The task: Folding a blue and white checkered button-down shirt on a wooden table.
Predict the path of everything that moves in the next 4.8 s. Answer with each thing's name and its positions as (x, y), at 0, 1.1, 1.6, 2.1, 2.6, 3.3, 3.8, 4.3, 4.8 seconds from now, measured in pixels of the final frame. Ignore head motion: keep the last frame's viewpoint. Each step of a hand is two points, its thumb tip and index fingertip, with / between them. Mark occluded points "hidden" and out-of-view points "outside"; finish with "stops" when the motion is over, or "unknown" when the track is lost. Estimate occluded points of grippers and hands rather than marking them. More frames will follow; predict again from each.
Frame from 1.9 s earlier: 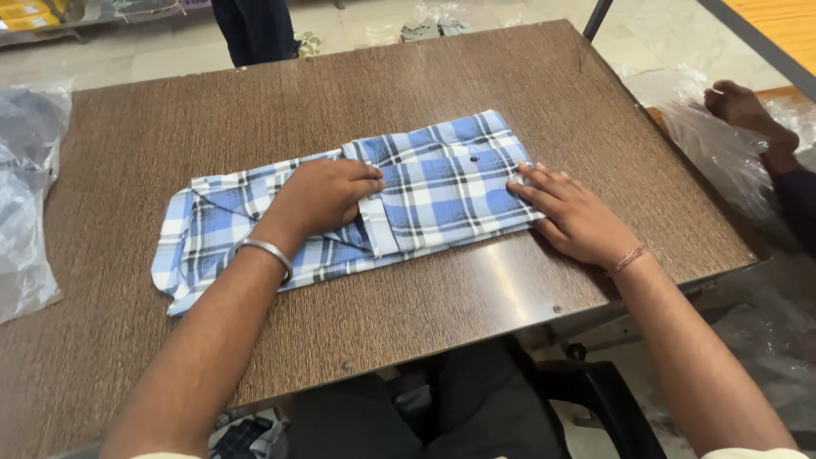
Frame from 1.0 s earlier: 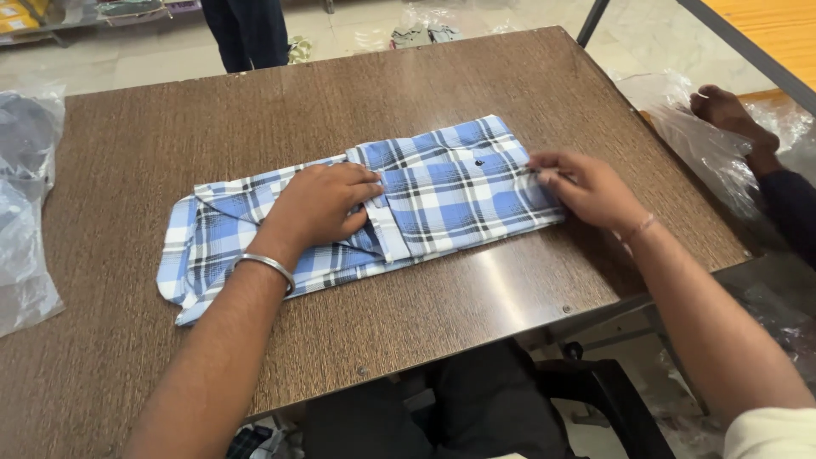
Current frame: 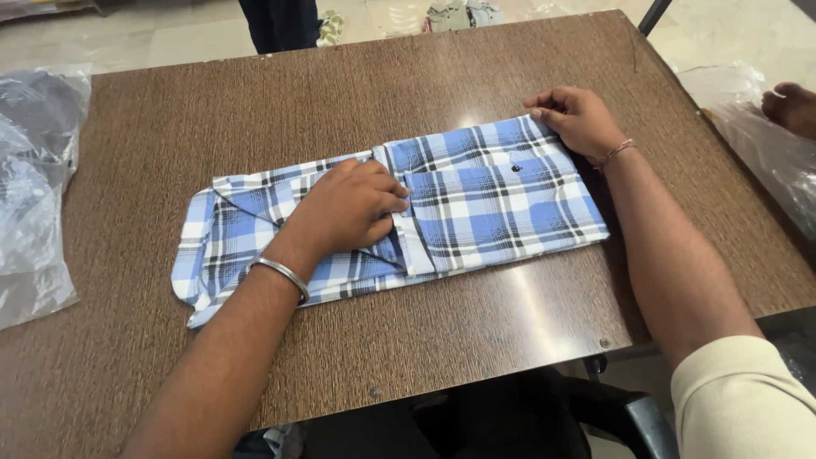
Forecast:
blue and white checkered shirt: (400, 218) (388, 220) (398, 222) (394, 215) (390, 218) (395, 214) (393, 210) (390, 210) (387, 199)
left hand: (388, 222)/(401, 211) (395, 217)/(384, 211) (416, 225)/(393, 156) (414, 224)/(380, 157) (411, 222)/(380, 158) (407, 223)/(373, 158) (404, 218)/(366, 156) (397, 212)/(363, 151) (376, 220)/(339, 155)
right hand: (534, 115)/(527, 109) (439, 196)/(431, 147) (428, 210)/(425, 153) (473, 165)/(478, 121) (483, 157)/(486, 117) (502, 147)/(511, 112) (497, 148)/(505, 108) (481, 163)/(478, 128) (486, 156)/(485, 118)

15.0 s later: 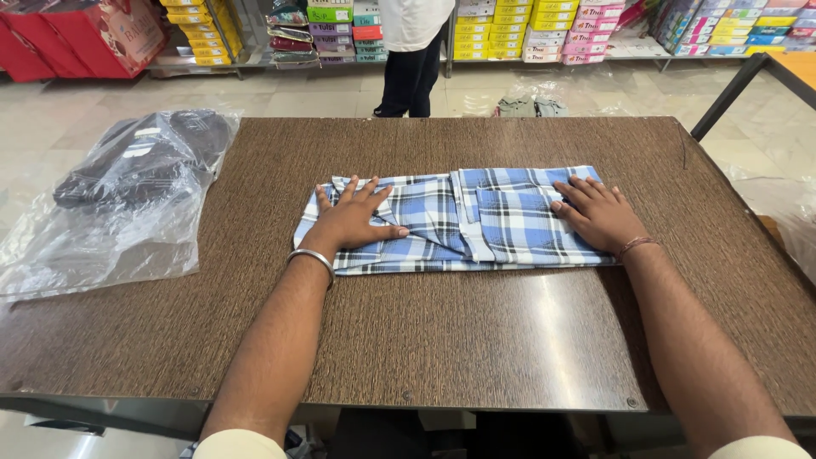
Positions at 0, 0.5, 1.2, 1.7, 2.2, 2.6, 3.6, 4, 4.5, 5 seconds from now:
left hand: (407, 235)/(389, 188) (406, 235)/(389, 189) (407, 235)/(389, 189) (407, 236)/(389, 188) (406, 236)/(389, 188) (405, 236)/(388, 188) (392, 220)/(376, 187) (394, 224)/(376, 189) stops

